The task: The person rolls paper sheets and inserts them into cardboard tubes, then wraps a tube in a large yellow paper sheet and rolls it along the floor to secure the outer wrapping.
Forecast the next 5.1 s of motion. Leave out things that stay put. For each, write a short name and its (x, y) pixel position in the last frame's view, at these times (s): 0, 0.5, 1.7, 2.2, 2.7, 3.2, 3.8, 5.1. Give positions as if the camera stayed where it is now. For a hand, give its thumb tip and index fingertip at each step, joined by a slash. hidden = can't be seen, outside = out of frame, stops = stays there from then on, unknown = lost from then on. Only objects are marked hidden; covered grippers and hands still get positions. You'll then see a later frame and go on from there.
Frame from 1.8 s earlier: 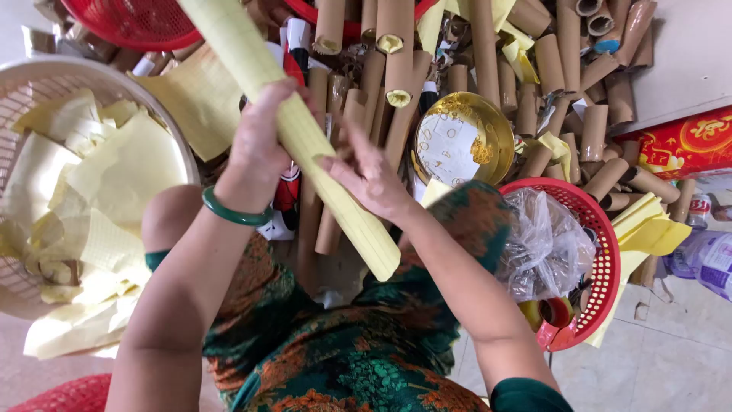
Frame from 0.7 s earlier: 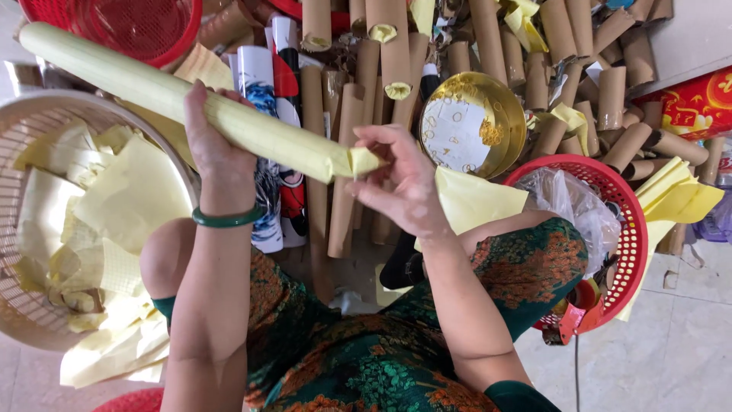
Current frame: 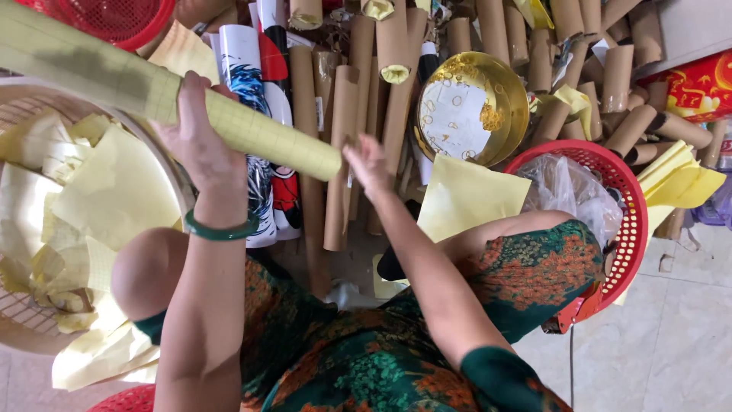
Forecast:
yellow paper roll: (160, 94) (140, 123) (234, 180) (296, 134) (369, 228) (344, 235) (353, 243) hidden
cardboard tube with white label: (341, 154) (341, 142) (370, 251) (358, 254) (345, 257) (331, 260) (343, 260) (276, 101)
left hand: (188, 77)/(177, 77) (116, 80)/(87, 65) (358, 271)/(358, 227) (367, 243)/(357, 213) (376, 267)/(371, 216) (365, 261)/(349, 220) (371, 269)/(356, 220) (199, 13)/outside
right hand: (344, 150)/(355, 137) (338, 194)/(339, 160) (343, 266)/(336, 215) (342, 263)/(340, 218) (391, 286)/(399, 165) (372, 252)/(373, 221) (358, 273)/(363, 249) (364, 240)/(369, 190)

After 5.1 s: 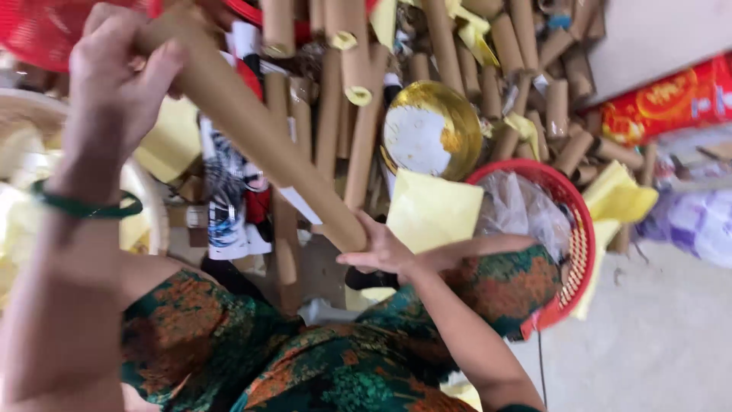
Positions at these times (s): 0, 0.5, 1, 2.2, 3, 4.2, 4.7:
cardboard tube with white label: (257, 132) (323, 73) (337, 4) (360, 79) stops
long cardboard tube: (281, 189) (281, 189) (281, 189) (281, 189) (308, 216) (328, 187) (323, 178)
rolled red and white Minnie Mouse poster: (254, 149) (254, 149) (254, 149) (254, 149) (254, 149) (263, 154) (280, 185)
left hand: (189, 57)/(178, 46) (319, 180)/(321, 166) (289, 165)/(292, 155) (277, 208)/(272, 208) (312, 234)/(315, 229) (284, 209)/(250, 186) (299, 249)/(280, 230)
right hand: (343, 261)/(347, 214) (323, 149)/(340, 112) (320, 87)/(345, 53) (308, 167)/(307, 153) (295, 190)/(302, 182) (323, 178)/(333, 174) (317, 186)/(325, 176)

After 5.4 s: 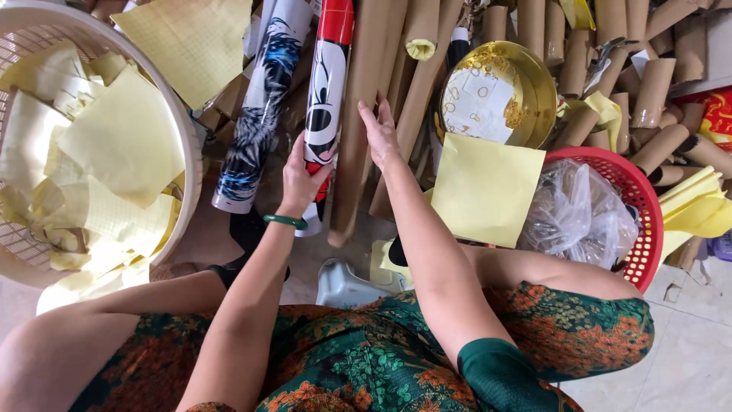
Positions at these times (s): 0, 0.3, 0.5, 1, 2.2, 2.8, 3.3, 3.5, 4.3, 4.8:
long cardboard tube: (359, 114) (349, 96) stops
rolled red and white Minnie Mouse poster: (326, 103) (336, 105) (333, 103) (344, 108) (324, 41) (430, 77) (496, 77) (486, 80) (498, 79) (436, 92)
rolled blue and black patterned poster: (263, 103) (263, 103) (263, 103) (263, 103) hidden (274, 112) (270, 85) (312, 88) (407, 108) (389, 103)
left hand: (331, 164)/(306, 130) (342, 176)/(318, 138) (343, 179)/(310, 141) (341, 180)/(331, 155) outside (295, 135)/(266, 101) (277, 131)/(246, 100) (315, 124)/(286, 87) (397, 136)/(379, 99) (371, 106)/(369, 85)
right hand: (360, 103)/(371, 91) (337, 108)/(357, 92) (321, 109)/(337, 91) (356, 97)/(342, 92) (338, 71)/(346, 69) (400, 113)/(416, 93) (468, 107)/(490, 89) (457, 110)/(478, 92) (462, 107)/(493, 88) (409, 118)/(428, 97)

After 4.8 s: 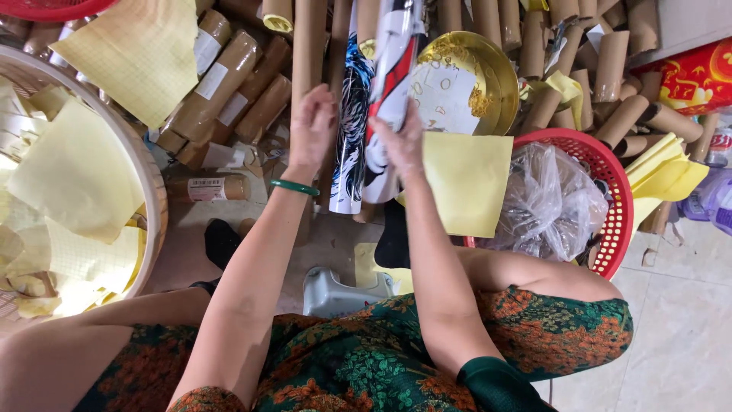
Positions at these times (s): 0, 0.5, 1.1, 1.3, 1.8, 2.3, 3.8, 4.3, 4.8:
rolled red and white Minnie Mouse poster: (391, 92) (291, 100) (289, 99) (292, 103) (221, 90) stops
white barcode label: hidden (305, 164) (302, 165) (304, 171) (320, 113) (302, 111) (334, 129) (331, 121) (261, 112)
left hand: (335, 109)/(331, 87) (296, 107)/(292, 91) (287, 104)/(285, 85) (287, 105)/(295, 94) (296, 94)/(266, 69) (303, 106)/(297, 100) (332, 135)/(329, 128) (305, 123)/(307, 122) (225, 116)/(231, 114)
right hand: (373, 118)/(391, 95) (322, 141)/(315, 136) (299, 170)/(301, 147) (310, 157)/(314, 153) (344, 115)/(337, 116) (341, 126)/(338, 128) (337, 126)/(336, 130) (345, 125)/(347, 121) (401, 133)/(409, 134)

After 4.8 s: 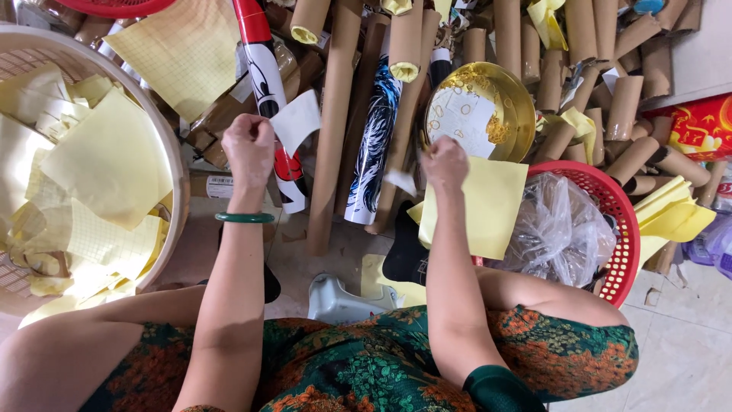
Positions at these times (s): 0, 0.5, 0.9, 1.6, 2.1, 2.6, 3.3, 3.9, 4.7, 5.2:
long cardboard tube: (333, 124) (333, 124) (330, 104) (339, 163) (340, 142) (309, 150) stops
rolled red and white Minnie Mouse poster: (268, 97) (268, 97) (268, 97) (268, 97) (258, 68) (277, 75) (398, 170) (408, 173) (388, 167) (264, 136)
white barcode label: (296, 120) (339, 136) (343, 140) (337, 157) (333, 158) (309, 162) stops
thin rubber band: hidden hidden hidden hidden hidden hidden hidden (441, 111) (510, 114) hidden
left hand: (263, 122)/(268, 120) (352, 174)/(350, 161) (340, 171)/(325, 136) (332, 157)/(345, 163) (302, 136)/(278, 123) (295, 140)/(271, 121) (396, 203)/(373, 159) (382, 208)/(373, 178) (351, 193)/(331, 144) (280, 135)/(278, 124)
right hand: (424, 152)/(432, 154) (369, 134)/(362, 134) (361, 140)/(357, 137) (339, 147)/(348, 130) (351, 140)/(355, 137) (348, 125)/(350, 115) (425, 120)/(420, 101) (458, 116)/(461, 113) (504, 118)/(508, 117) (487, 127)/(501, 118)

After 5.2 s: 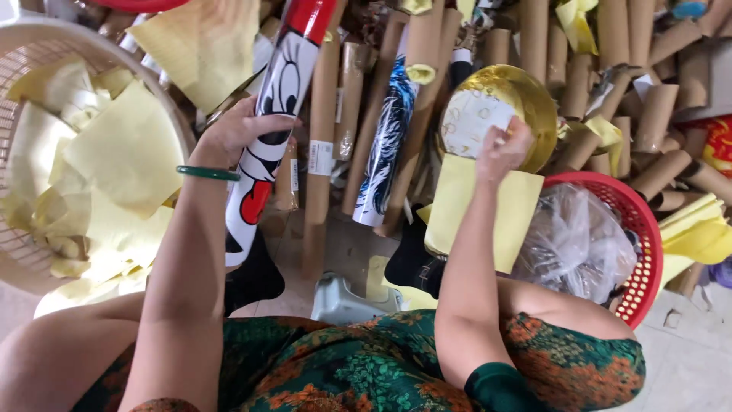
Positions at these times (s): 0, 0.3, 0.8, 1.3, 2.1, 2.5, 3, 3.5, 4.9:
rolled red and white Minnie Mouse poster: (272, 126) (239, 145) (231, 145) (241, 136) (278, 125) (284, 118) (279, 111) (198, 97) (230, 68)
short taped cardboard tube: (287, 174) (287, 174) (281, 166) (298, 159) (329, 151) (333, 149) (336, 147) (261, 18) outside
left hand: (291, 130)/(290, 119) (250, 154)/(255, 142) (241, 160)/(250, 155) (247, 150)/(265, 138) (290, 139)/(295, 118) (294, 137)/(304, 124) (296, 131)/(293, 111) (224, 115)/(233, 117) outside/(221, 5)
right hand: (497, 126)/(511, 118) (306, 172)/(302, 164) (276, 190)/(300, 154) (314, 153)/(304, 143) (333, 158)/(328, 148) (344, 143)/(328, 156) (347, 162)/(355, 143) (324, 77)/(337, 47) (382, 244)/(378, 232)

